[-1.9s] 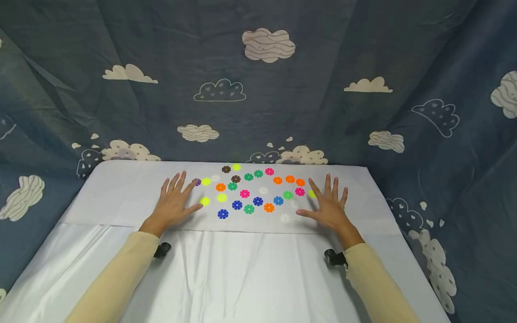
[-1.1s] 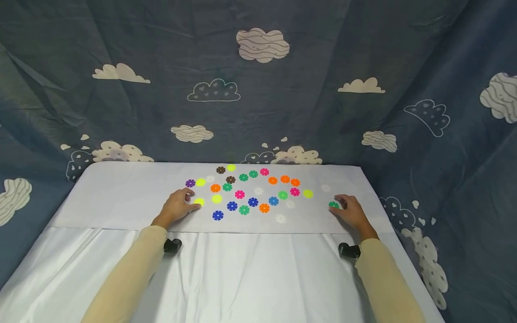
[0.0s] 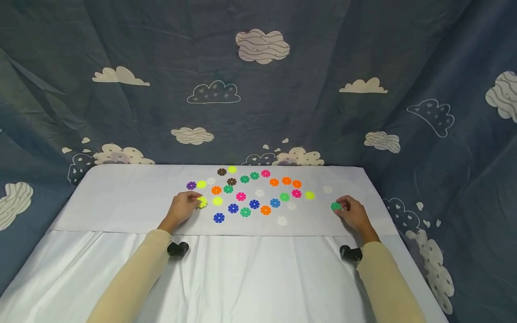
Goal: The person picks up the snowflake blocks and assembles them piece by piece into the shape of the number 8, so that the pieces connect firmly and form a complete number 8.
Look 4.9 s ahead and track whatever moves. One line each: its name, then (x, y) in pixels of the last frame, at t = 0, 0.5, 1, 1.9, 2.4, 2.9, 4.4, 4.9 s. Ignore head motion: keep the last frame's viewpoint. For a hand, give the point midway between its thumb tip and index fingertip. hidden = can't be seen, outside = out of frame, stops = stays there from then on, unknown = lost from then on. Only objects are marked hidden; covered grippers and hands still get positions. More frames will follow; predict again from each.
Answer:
yellow snowflake block: (202, 203) (203, 199) (210, 193) (218, 190) (222, 194) (224, 196) (220, 202) (221, 202)
green snowflake block: (336, 206) (324, 203) (262, 182) (227, 187) (226, 189) (228, 190) (223, 194) (225, 193)
orange snowflake block: (266, 210) (266, 210) (266, 210) (266, 210) (266, 210) (266, 210) (245, 188) (228, 184)
left hand: (209, 199) (212, 195) (216, 189) (224, 187) (228, 189) stops
right hand: (342, 205) (331, 200) (270, 181) (235, 183) (235, 186) (237, 188) (253, 186) (236, 180)

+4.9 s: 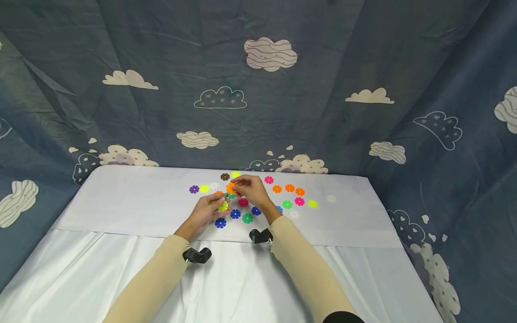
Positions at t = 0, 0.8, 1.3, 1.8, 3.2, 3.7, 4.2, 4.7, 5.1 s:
yellow snowflake block: (224, 206) (222, 207) (228, 216) (221, 222) (225, 223) (225, 223) (226, 222) (229, 224) (239, 232)
green snowflake block: (228, 197) (225, 198) (228, 209) (221, 213) (225, 215) (225, 215) (227, 214) (228, 217) (235, 226)
orange snowflake block: (231, 188) (230, 191) (229, 201) (221, 206) (224, 207) (225, 207) (226, 205) (228, 209) (232, 218)
dark blue snowflake block: (256, 211) (256, 211) (256, 211) (256, 210) (231, 198) (229, 199) (229, 198) (229, 202) hidden
left hand: (233, 195) (234, 197) (235, 200) (227, 204) (230, 205) (231, 205) (231, 205) (234, 208) (240, 215)
right hand: (240, 185) (239, 187) (238, 195) (263, 202) (241, 197) (239, 197) (237, 192) (238, 196) (240, 205)

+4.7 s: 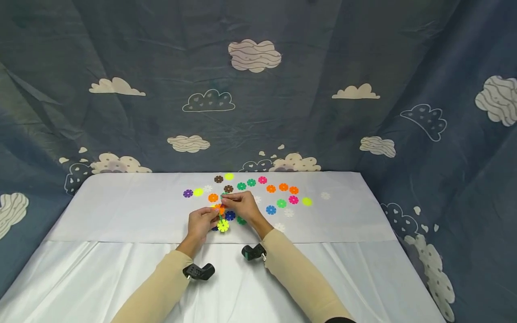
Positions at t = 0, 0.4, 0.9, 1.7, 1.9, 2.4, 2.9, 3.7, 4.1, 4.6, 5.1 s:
yellow snowflake block: (223, 226) (233, 233) (235, 237) (239, 237) (239, 237) (235, 241) (236, 243) (246, 237) stops
green snowflake block: (222, 219) (229, 227) (229, 232) (233, 234) (233, 234) (230, 235) (231, 237) (238, 237) stops
orange snowflake block: (221, 211) (225, 219) (224, 226) (226, 229) (226, 229) (226, 228) (227, 230) (229, 235) stops
dark blue snowflake block: (222, 204) hidden hidden hidden hidden (224, 220) (226, 222) (225, 227) stops
green snowflake block: (241, 221) (241, 221) (241, 221) (228, 208) (227, 209) (226, 210) (228, 213) (221, 219) stops
white snowflake block: hidden hidden hidden hidden hidden hidden hidden hidden (279, 226) (235, 210) (224, 212)
left hand: (228, 210) (234, 216) (233, 214) (234, 218) (235, 218) (236, 217) (236, 219) (229, 220) stops
right hand: (231, 197) (233, 206) (243, 209) (237, 202) (233, 203) (234, 205) (235, 208) (268, 217) (282, 226) (244, 208) (233, 210)

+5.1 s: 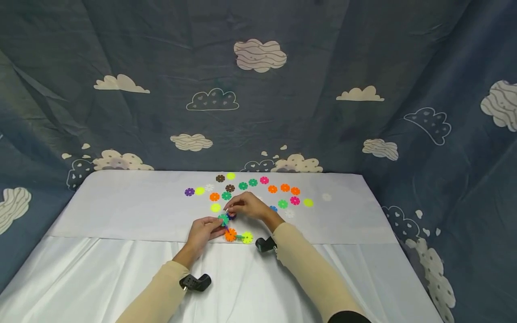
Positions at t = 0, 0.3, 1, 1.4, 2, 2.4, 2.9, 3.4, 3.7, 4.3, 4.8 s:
yellow snowflake block: (247, 238) (247, 238) (248, 238) (252, 235) (250, 236) (250, 237) (249, 241) (247, 241) (248, 241) (247, 248) (243, 249)
green snowflake block: (239, 237) (239, 238) (239, 237) (244, 237) (243, 240) (242, 240) (241, 242) (239, 244) (240, 244) (240, 248) (234, 250)
orange snowflake block: (231, 235) (230, 236) (230, 235) (236, 238) (234, 240) (233, 241) (232, 243) (231, 245) (231, 244) (231, 248) (225, 250)
dark blue snowflake block: (227, 228) (226, 229) (226, 228) (230, 234) (227, 237) (227, 236) (226, 237) (224, 239) (225, 239) (225, 242) (220, 244)
green snowflake block: (224, 219) (223, 220) (222, 220) (225, 229) (222, 232) (221, 232) (221, 233) (219, 234) (219, 235) (219, 235) (214, 238)
white snowflake block: (226, 212) (224, 212) (223, 213) (223, 219) (221, 223) (221, 222) (220, 222) (219, 223) (219, 224) (220, 226) (214, 228)
dark blue snowflake block: (232, 214) (232, 214) (232, 214) (232, 214) (231, 215) (224, 210) (221, 211) (220, 215) (220, 215) (220, 217) (215, 219)

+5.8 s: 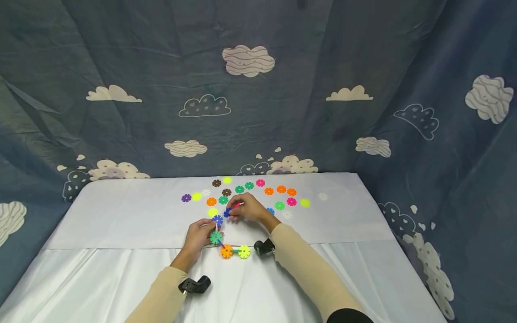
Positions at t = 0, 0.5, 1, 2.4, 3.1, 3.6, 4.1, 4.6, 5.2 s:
yellow snowflake block: (244, 252) (246, 242) (246, 242) (256, 230) (256, 230) (255, 230) (255, 231) (253, 237) (254, 227)
green snowflake block: (236, 252) (238, 243) (240, 244) (251, 236) (251, 236) (251, 236) (251, 237) (248, 242) (251, 233)
orange snowflake block: (227, 252) (230, 244) (231, 246) (244, 241) (244, 240) (244, 241) (244, 241) (240, 246) (252, 231)
dark blue snowflake block: (221, 245) (223, 238) (225, 241) (236, 241) (236, 241) (236, 241) (236, 241) (233, 245) (245, 235)
green snowflake block: (217, 238) (217, 233) (219, 235) (228, 239) (228, 240) (228, 240) (228, 241) (225, 242) (237, 237)
white snowflake block: (217, 228) (216, 224) (218, 226) (223, 233) (223, 233) (223, 234) (222, 234) (220, 235) (229, 233)
dark blue snowflake block: (217, 220) (217, 216) (218, 218) (218, 227) (219, 227) (218, 228) (218, 228) (216, 229) (223, 229)
dark blue snowflake block: (228, 213) (223, 209) (221, 214) (220, 219) stops
light blue snowflake block: (271, 211) (271, 211) (271, 211) (269, 210) (237, 206) (222, 209) (222, 209) (221, 214) (219, 214)
right hand: (236, 211) (233, 207) (230, 209) (274, 211) (245, 202) (231, 204) (229, 204) (227, 208) (226, 208)

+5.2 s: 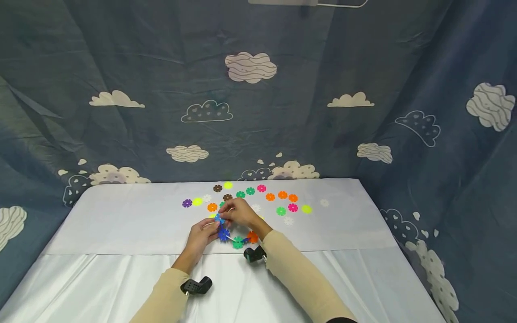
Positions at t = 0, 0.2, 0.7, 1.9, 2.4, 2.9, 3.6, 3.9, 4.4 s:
yellow snowflake block: (255, 232) (256, 229) (256, 220) (256, 225) (258, 222) (260, 219) (263, 221) (261, 221) (259, 221)
green snowflake block: (252, 238) (253, 235) (255, 228) hidden hidden hidden hidden hidden (259, 228)
green snowflake block: (238, 242) (238, 243) (239, 242) (239, 242) (239, 242) (240, 244) (246, 247) stops
white snowflake block: (230, 239) (231, 239) (232, 239) (232, 239) (232, 240) (232, 241) (238, 246) stops
dark blue snowflake block: (224, 234) (224, 237) (225, 236) (224, 236) (224, 236) (225, 238) (230, 243) stops
dark blue snowflake block: (221, 227) (222, 229) (222, 228) (222, 228) (222, 229) (222, 231) (226, 237) stops
light blue snowflake block: (220, 219) (219, 220) (219, 220) (220, 220) (220, 221) (220, 223) (223, 230) (223, 234) (222, 236)
white snowflake block: (288, 221) (288, 221) (289, 218) (223, 212) (221, 212) (221, 215) (221, 221) stops
right hand: (227, 213) (233, 209) (293, 217) (232, 206) (229, 208) (229, 210) (229, 216) (233, 211) (262, 207)

